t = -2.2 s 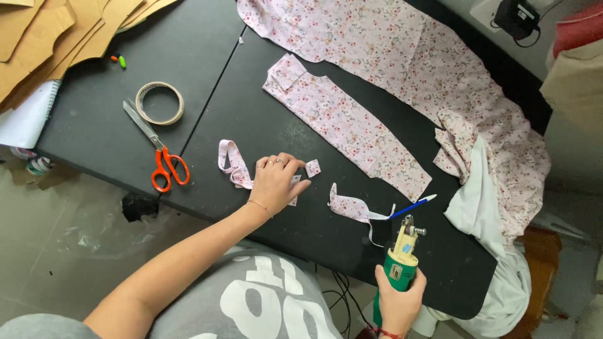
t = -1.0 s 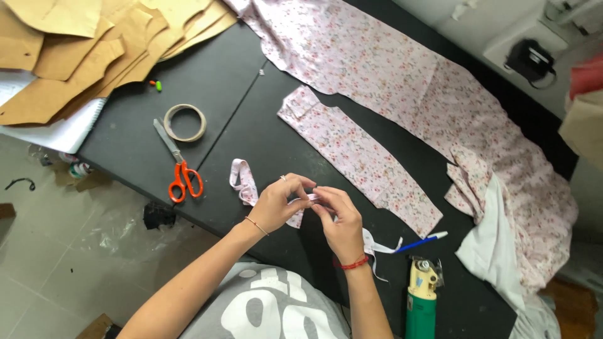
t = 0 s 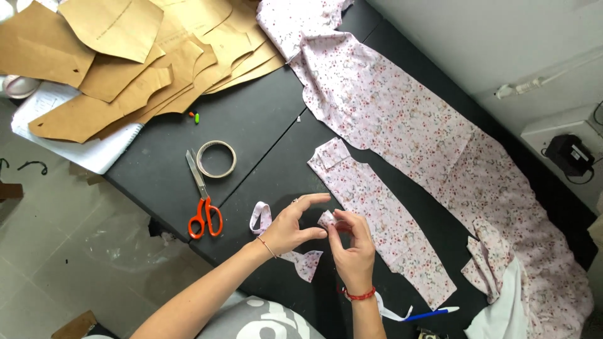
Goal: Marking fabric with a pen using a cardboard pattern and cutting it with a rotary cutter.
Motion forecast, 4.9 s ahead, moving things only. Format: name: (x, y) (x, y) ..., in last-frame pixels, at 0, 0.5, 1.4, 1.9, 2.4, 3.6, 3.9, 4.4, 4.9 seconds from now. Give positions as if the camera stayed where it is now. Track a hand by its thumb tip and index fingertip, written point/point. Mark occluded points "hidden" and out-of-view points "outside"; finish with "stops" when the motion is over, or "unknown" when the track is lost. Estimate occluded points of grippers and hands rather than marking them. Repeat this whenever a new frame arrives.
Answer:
long looped floral fabric scrap: (281, 250) (281, 250) (281, 250) (269, 251) (159, 265) hidden hidden hidden hidden
short floral fabric scrap: (384, 308) (384, 308) (363, 293) (309, 262) (100, 255) hidden hidden hidden hidden
long cut floral fabric piece: (382, 218) (382, 218) (382, 218) (382, 218) (382, 218) (386, 212) (386, 233) outside outside
short cut floral fabric piece: hidden hidden hidden hidden hidden (291, 10) (296, 28) (311, 227) (297, 215)
left hand: (327, 233)/(329, 199) (332, 217)/(334, 201) (311, 219)/(302, 207) (279, 278)/(271, 275) (120, 267)/(106, 250) (289, 22)/(271, 27) (311, 32)/(316, 17) (291, 185)/(297, 159) (300, 238)/(299, 235)
right hand: (330, 227)/(335, 212) (338, 218)/(347, 200) (363, 302)/(372, 290) (302, 272)/(305, 270) (272, 275)/(270, 262) (334, 170)/(337, 166) (369, 220)/(376, 213) outside outside

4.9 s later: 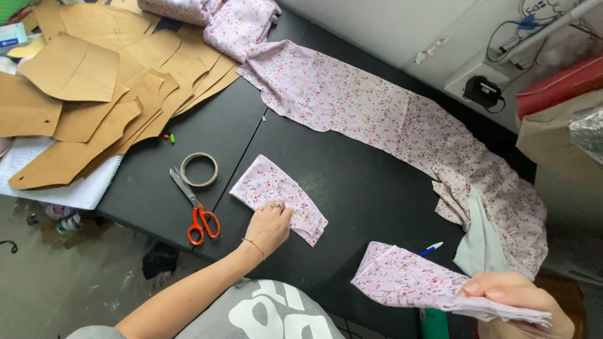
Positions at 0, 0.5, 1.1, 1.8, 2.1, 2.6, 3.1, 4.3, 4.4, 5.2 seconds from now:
long cut floral fabric piece: (424, 282) (389, 256) (246, 173) (242, 171) (247, 177) (248, 179) (241, 166) (233, 13) stops
large pink floral fabric: (405, 127) (405, 127) (405, 127) (405, 127) (405, 127) (405, 127) (405, 127) (405, 127) (405, 127) (385, 144)
left hand: (287, 219)/(285, 216) (265, 192)/(262, 196) (181, 123)/(189, 120) (205, 122)/(198, 110) (202, 119)/(200, 114) (198, 120)/(204, 118) (184, 115)/(189, 115) (231, 33)/(212, 41) (246, 74)/(233, 75) (233, 135)/(228, 134)
right hand: (477, 305)/(489, 291) (453, 271)/(432, 249) (187, 115)/(188, 105) (208, 119)/(212, 102) (211, 118)/(214, 109) (209, 119)/(198, 109) (255, 181)/(255, 164) (350, 189)/(357, 185) (372, 188)/(376, 186) (404, 176)/(406, 183)

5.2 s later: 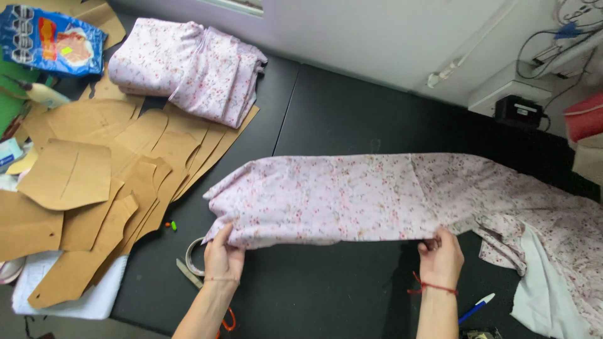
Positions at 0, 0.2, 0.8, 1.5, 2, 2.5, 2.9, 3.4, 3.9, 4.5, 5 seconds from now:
large pink floral fabric: (405, 196) (400, 220) (358, 187) (373, 229) (405, 223) (405, 223) (405, 223) (405, 223) (405, 223) (405, 223) (400, 225)
rounded cardboard sleeve pattern: hidden hidden hidden hidden hidden (183, 217) (293, 240) (292, 243) (292, 244) (277, 221) (257, 180)
long narrow cardboard pattern: (87, 259) (87, 259) (87, 259) (87, 259) (83, 254) (126, 216) stops
roll of tape: (199, 257) (199, 257) (199, 257) (199, 257) (199, 257) (199, 257) (199, 257) (202, 252) (183, 247) stops
orange-handled scissors: (195, 280) (195, 280) (195, 280) (195, 280) (195, 280) (195, 280) (195, 280) (195, 280) (203, 301) (173, 286) (168, 279)
left hand: (231, 221)/(228, 216) (226, 262)/(231, 254) (189, 240)/(205, 225) (220, 302)/(214, 322) (130, 264)/(111, 264) (151, 287)/(154, 277) (285, 303)/(292, 303) (219, 269)/(212, 250) (237, 314)/(224, 307) (180, 306)/(183, 303) (249, 283)/(236, 293)
right hand: (435, 225)/(439, 234) (433, 256)/(436, 264) (499, 228)/(496, 236) (388, 266)/(399, 254) (298, 288)/(296, 278) (297, 281)/(292, 273) (340, 267)/(343, 261) (345, 261)/(343, 244) (354, 265)/(360, 251) (352, 236)/(350, 238) (466, 236)/(468, 227)

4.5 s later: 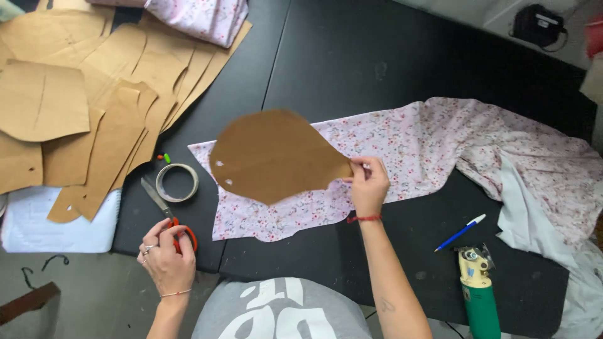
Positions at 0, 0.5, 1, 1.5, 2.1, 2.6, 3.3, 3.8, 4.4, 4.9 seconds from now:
large pink floral fabric: (410, 151) (401, 152) (412, 147) (407, 217) (488, 221) (471, 212) (487, 204) (480, 216) (474, 208) (484, 202)
rounded cardboard sleeve pattern: (273, 155) (250, 114) stops
left hand: (181, 235)/(183, 233) (249, 213)/(237, 223) (189, 206)/(213, 187) (195, 260)/(195, 249) (386, 306)/(392, 279) (381, 213)/(377, 202) (379, 183)/(380, 171) (342, 195)/(329, 194) (315, 189)/(303, 186) (440, 169)/(432, 159)
right hand: (354, 162)/(352, 163) (464, 163)/(467, 154) (474, 156)/(473, 160) (464, 249)/(504, 248) (440, 267)/(399, 237) (383, 265)/(392, 259) (441, 263)/(448, 261) (352, 278)/(350, 276) (340, 279)/(336, 280) (452, 240)/(447, 243)

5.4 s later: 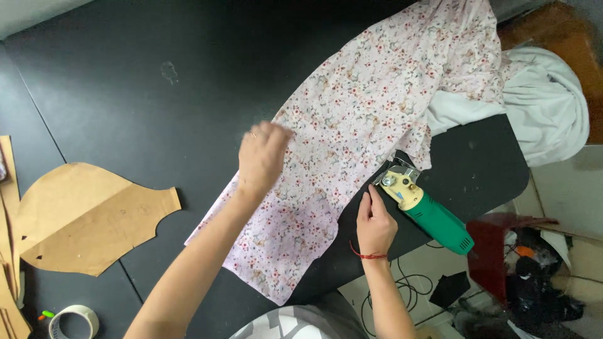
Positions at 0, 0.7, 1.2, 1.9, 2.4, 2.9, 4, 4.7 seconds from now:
large pink floral fabric: (358, 122) (348, 128) (348, 127) (335, 149) stops
rounded cardboard sleeve pattern: (89, 218) (89, 218) (89, 218) (89, 218) (89, 218) (89, 218) (88, 218) (252, 233)
blue and white pen: hidden hidden hidden (395, 247) (337, 219) (332, 239) (282, 286) (309, 266)
left hand: (288, 136)/(289, 133) (344, 191)/(350, 168) (341, 177)/(348, 162) (320, 231)/(318, 201) (294, 258)/(305, 239) (297, 264)/(297, 242) (144, 241)/(134, 208) (239, 207)/(234, 179)
right hand: (370, 195)/(371, 188) (350, 186)/(352, 174) (354, 180)/(359, 180) (366, 251)/(367, 252) (320, 211)/(342, 211) (316, 225)/(328, 235) (259, 288)/(262, 269) (292, 254)/(307, 232)

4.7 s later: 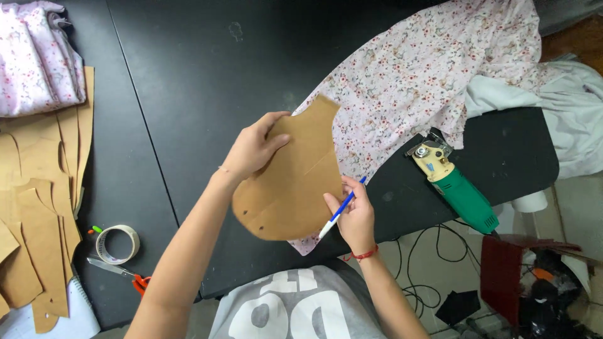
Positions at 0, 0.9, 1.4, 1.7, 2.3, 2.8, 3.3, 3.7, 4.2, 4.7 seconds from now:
large pink floral fabric: (396, 99) (396, 92) (404, 83) (413, 68) (398, 86) stops
rounded cardboard sleeve pattern: (290, 177) (306, 166) (306, 166) (306, 166) (316, 151) (317, 156) (310, 163) stops
blue and white pen: (341, 209) (358, 189) (377, 156) (400, 153) (370, 169) stops
left hand: (289, 139)/(287, 116) (309, 113)/(311, 102) (325, 101)/(319, 93) (333, 76)/(331, 69) (271, 171)/(264, 164) (276, 186)/(269, 187) (273, 200)/(267, 211) (273, 195)/(263, 204) (266, 191)/(260, 195) (271, 189)/(272, 188)
right hand: (327, 196)/(343, 178) (338, 187)/(354, 175) (368, 158)/(375, 152) (387, 149)/(394, 145) (352, 169)/(368, 170) (360, 167)/(367, 165) (356, 167)/(363, 166) stops

